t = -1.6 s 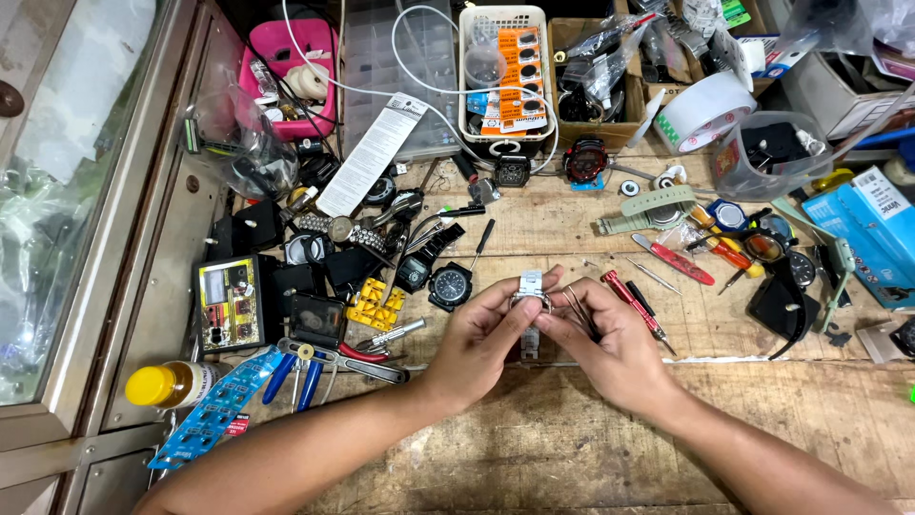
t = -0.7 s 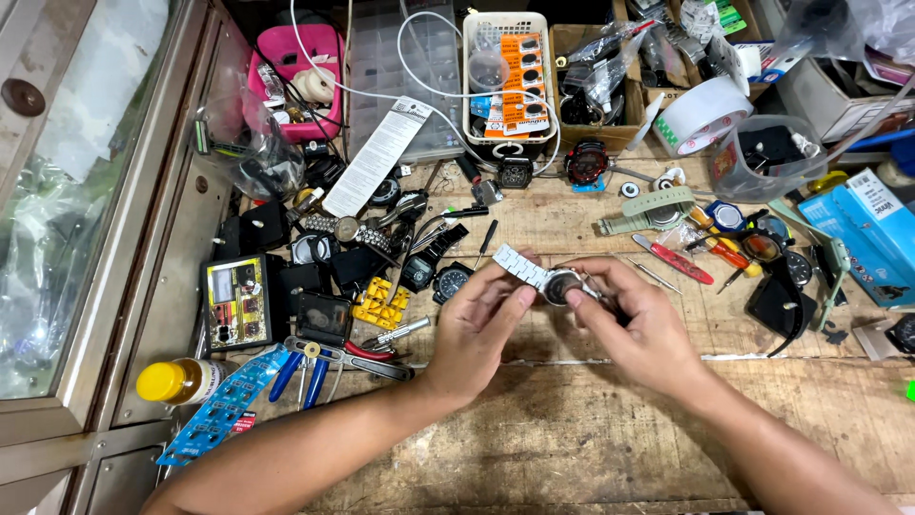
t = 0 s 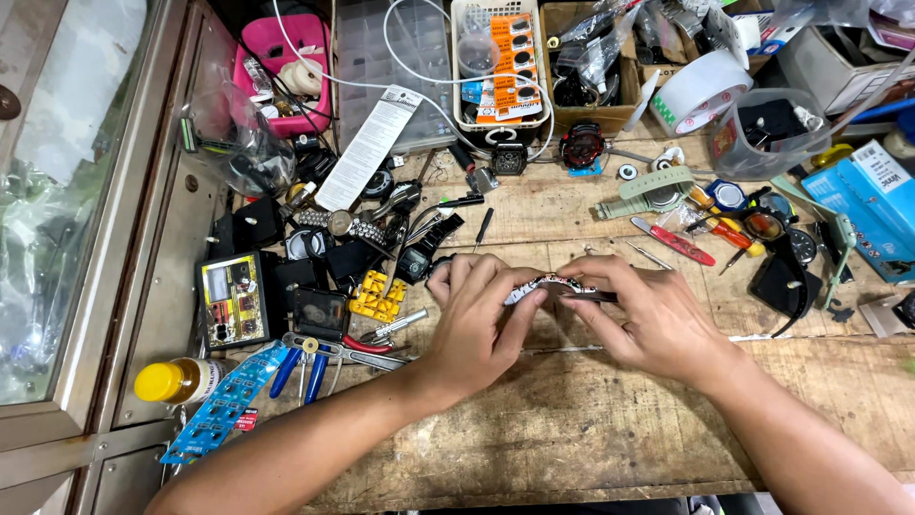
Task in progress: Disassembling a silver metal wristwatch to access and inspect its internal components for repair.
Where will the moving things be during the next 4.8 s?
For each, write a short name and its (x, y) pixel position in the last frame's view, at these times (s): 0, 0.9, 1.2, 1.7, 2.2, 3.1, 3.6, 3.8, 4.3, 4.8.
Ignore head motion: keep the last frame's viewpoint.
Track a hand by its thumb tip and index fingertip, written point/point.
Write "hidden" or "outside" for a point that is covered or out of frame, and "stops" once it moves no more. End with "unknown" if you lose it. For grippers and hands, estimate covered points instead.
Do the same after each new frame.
bright silver watch with wide link band: (552, 283) (548, 297) (545, 301) (555, 291) (567, 292) (551, 274) (555, 299) (610, 276) (748, 203) (718, 225)
metal tweezers: (589, 296) (579, 297) (580, 300) (613, 278) (623, 273) (636, 263) (574, 304) (627, 278) hidden hidden
left hand: (542, 299)/(543, 279) (540, 310)/(539, 301) (541, 312)/(536, 303) (547, 308)/(534, 290) (559, 320)/(556, 280) (531, 291)/(515, 275) (553, 324)/(544, 288) (545, 317)/(545, 278) (509, 278)/(504, 254) (335, 260)/(352, 192)
right hand: (574, 305)/(558, 269) (564, 306)/(547, 291) (565, 304)/(551, 295) (596, 298)/(588, 271) (609, 291)/(593, 269) (607, 284)/(603, 257) (564, 317)/(532, 275) (597, 308)/(579, 271) (720, 221)/(729, 184) (702, 209)/(717, 181)

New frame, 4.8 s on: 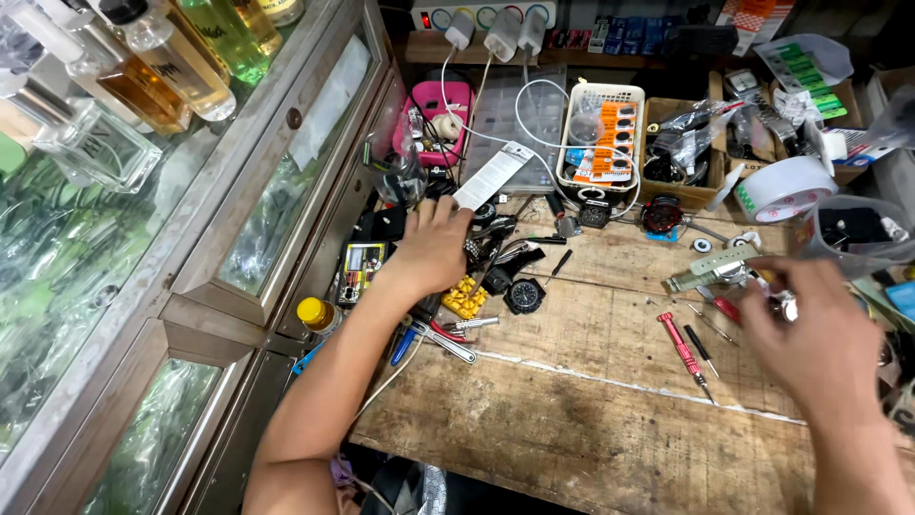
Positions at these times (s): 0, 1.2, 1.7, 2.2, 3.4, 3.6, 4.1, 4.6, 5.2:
bright silver watch with wide link band: (781, 303) (802, 307) stops
silver watch with narrow link band: hidden (627, 350) (618, 344) (607, 337) (596, 314) (594, 309) (592, 312) stops
red pocket knife: (725, 308) (725, 308) (725, 308) (725, 308) (726, 300) (724, 297) (623, 304) (616, 308) hidden
left hand: (447, 260)/(470, 214) (622, 316)/(632, 323) (618, 314)/(635, 311) (608, 303)/(621, 282) (582, 290)/(614, 292) (576, 285)/(612, 283) (586, 309)/(602, 291) (602, 326)/(607, 305) (614, 319)/(601, 313)
right hand: (758, 282)/(778, 262) (623, 352)/(629, 304) (667, 300)/(656, 291) (630, 319)/(619, 291) (722, 310)/(732, 300) (722, 302)/(734, 300) (627, 311)/(621, 303) (616, 312)/(611, 309) (620, 328)/(616, 335)

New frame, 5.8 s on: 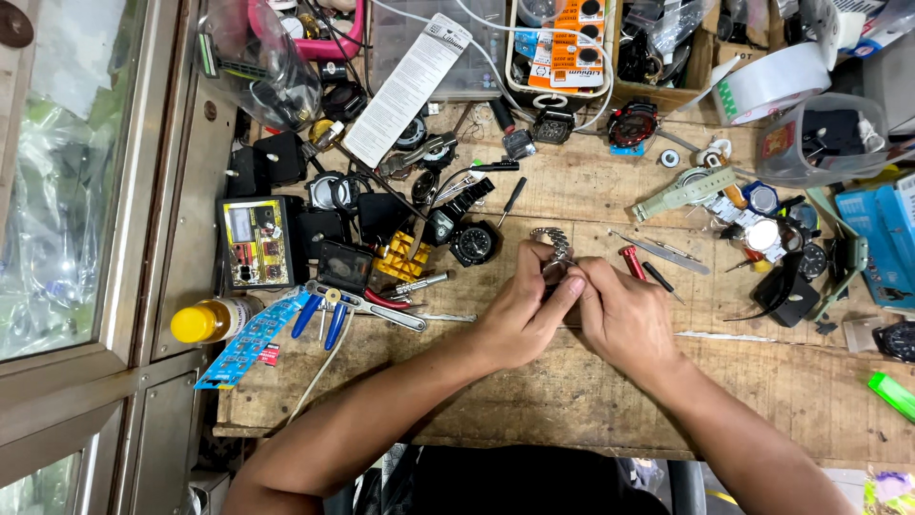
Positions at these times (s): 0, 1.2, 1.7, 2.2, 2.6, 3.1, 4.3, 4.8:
silver watch with narrow link band: (556, 267) (555, 273) (560, 272) (562, 267) (546, 252) (539, 243) (557, 250) (556, 246)
metal tweezers: (668, 253) (668, 253) (668, 253) (668, 253) (668, 253) (668, 253) (656, 244) (648, 267)
red pocket knife: hidden hidden hidden hidden (646, 233) (736, 227) (728, 224) (728, 224)
left hand: (578, 281)/(568, 269) (571, 288)/(555, 279) (577, 288)/(558, 279) (581, 286)/(571, 270) (541, 259)/(555, 239) (541, 247)/(570, 230) (558, 260)/(573, 231) (556, 256)/(568, 224)
right hand: (576, 277)/(573, 279) (574, 291)/(565, 302) (576, 284)/(569, 312) (570, 292)/(580, 301) (632, 251)/(653, 265) (735, 252)/(741, 233) (675, 241)/(667, 230) (656, 283)/(648, 265)

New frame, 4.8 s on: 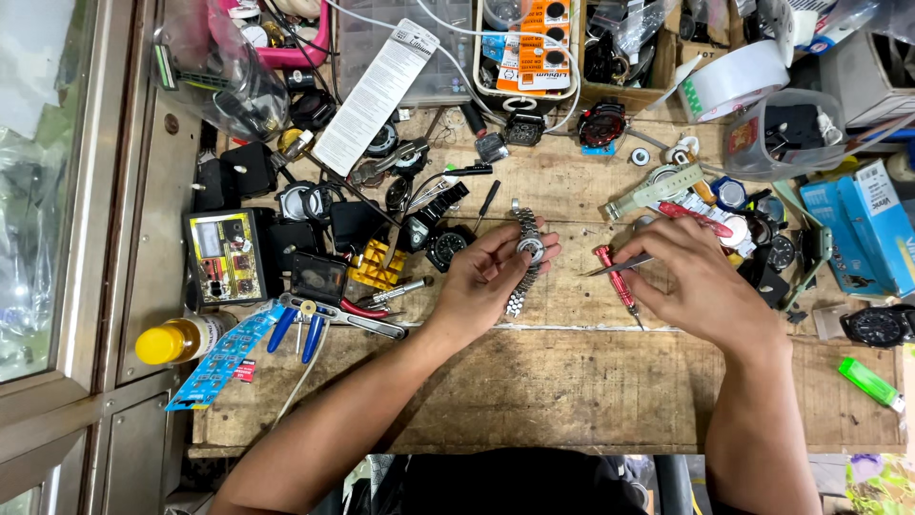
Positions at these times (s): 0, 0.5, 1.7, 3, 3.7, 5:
silver watch with narrow link band: (530, 249) (530, 250) (530, 274) (544, 258) (544, 263) (521, 268)
metal tweezers: (620, 266) (592, 260) (580, 269) (608, 263) (589, 266) (576, 268)
white plastic movement spacer ring: (530, 249) (531, 251) (536, 262) (568, 259) (568, 249) (568, 249)
left hand: (530, 259)/(541, 226) (533, 262)/(540, 225) (526, 274)/(533, 243) (532, 268)/(541, 229) (528, 276)/(535, 257) (534, 275)/(531, 261)
right hand: (630, 281)/(622, 263) (591, 269)/(580, 249) (575, 275)/(574, 271) (587, 269)/(587, 259) (544, 270)/(544, 263) (550, 283)/(550, 272)

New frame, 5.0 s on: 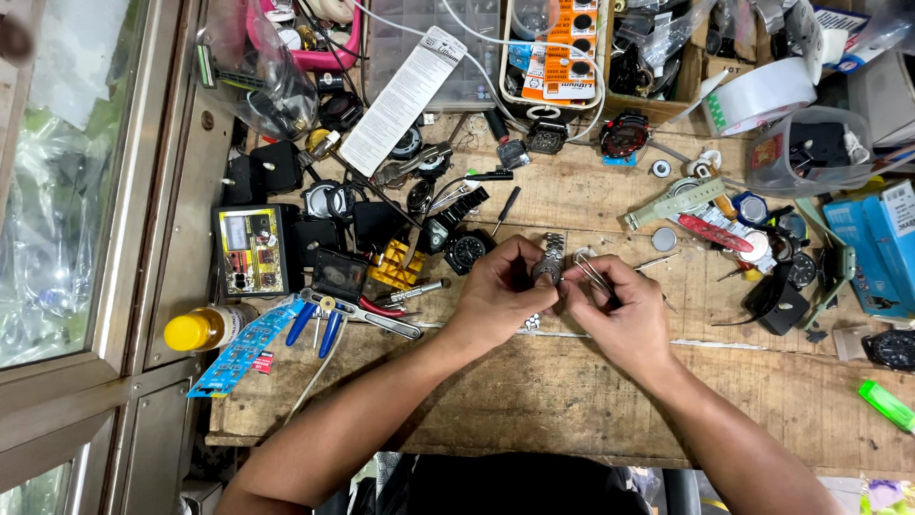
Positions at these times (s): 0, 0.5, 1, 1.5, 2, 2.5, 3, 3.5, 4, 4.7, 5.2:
silver watch with narrow link band: (548, 270) (563, 284) (558, 260) (582, 248) (567, 247) stops
metal tweezers: (593, 276) (574, 293) (598, 266) (618, 263) (588, 285) (580, 292) (600, 297) (597, 303) (596, 303) (605, 309) (629, 264)
small watch movement with dark dial: hidden hidden hidden hidden (552, 278) (559, 276) (577, 276) (580, 280) (574, 273) (578, 279) (567, 260)
left hand: (552, 280)/(549, 267) (567, 301)/(557, 281) (548, 274)/(548, 258) (552, 282)/(551, 270) (534, 258)/(540, 243) (532, 250)/(536, 232) (556, 275)/(572, 263) (565, 284)/(579, 263) (560, 274)/(571, 246) (569, 287)/(590, 260) (558, 275)/(585, 242)
right hand: (567, 290)/(568, 278) (569, 302)/(571, 294) (596, 279)/(605, 270) (614, 271)/(615, 257) (588, 290)/(579, 271) (562, 301)/(560, 270) (577, 297)/(595, 265) (575, 300)/(593, 268) (572, 298)/(580, 269) (576, 298)/(582, 270) (608, 279)/(623, 239)

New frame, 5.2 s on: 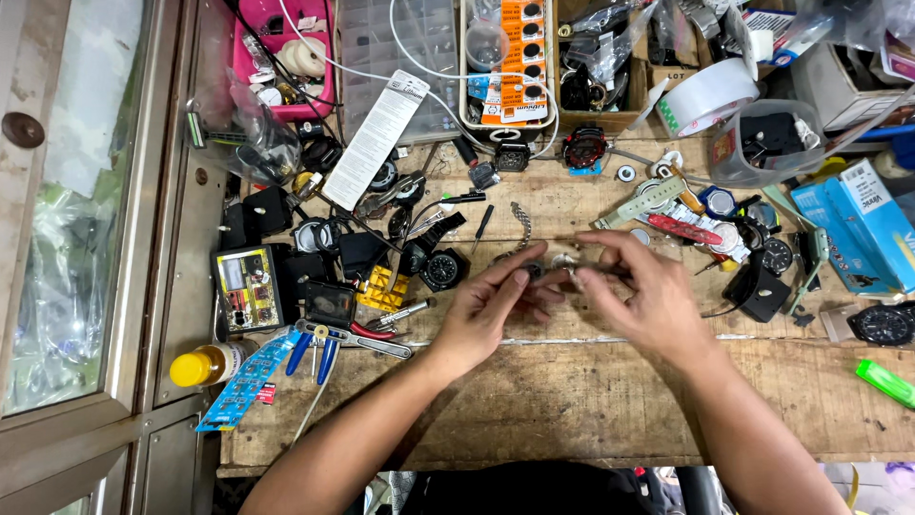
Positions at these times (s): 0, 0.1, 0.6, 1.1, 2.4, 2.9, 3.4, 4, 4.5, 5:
metal tweezers: (592, 266) (610, 250) (624, 256) hidden hidden hidden hidden hidden hidden hidden
small watch movement with dark dial: (533, 269) (523, 264) (525, 268) (527, 267) (534, 275) (531, 276) (537, 276) (543, 283) (547, 286) (579, 252)
left hand: (526, 283)/(548, 250) (519, 275)/(538, 240) (515, 273)/(535, 246) (520, 276)/(537, 248) (532, 287)/(546, 257) (530, 285)/(544, 262) (533, 287)/(549, 264) (535, 298)/(539, 250) (534, 303)/(530, 238) (508, 272)/(501, 248)
right hand: (575, 283)/(582, 243) (602, 261)/(598, 236) (609, 250)/(604, 236) (566, 265)/(567, 260) (566, 279)/(571, 273) (567, 268)/(573, 258) (578, 267)/(576, 245) (558, 277)/(559, 270) (561, 284)/(552, 275) (597, 257)/(593, 253)

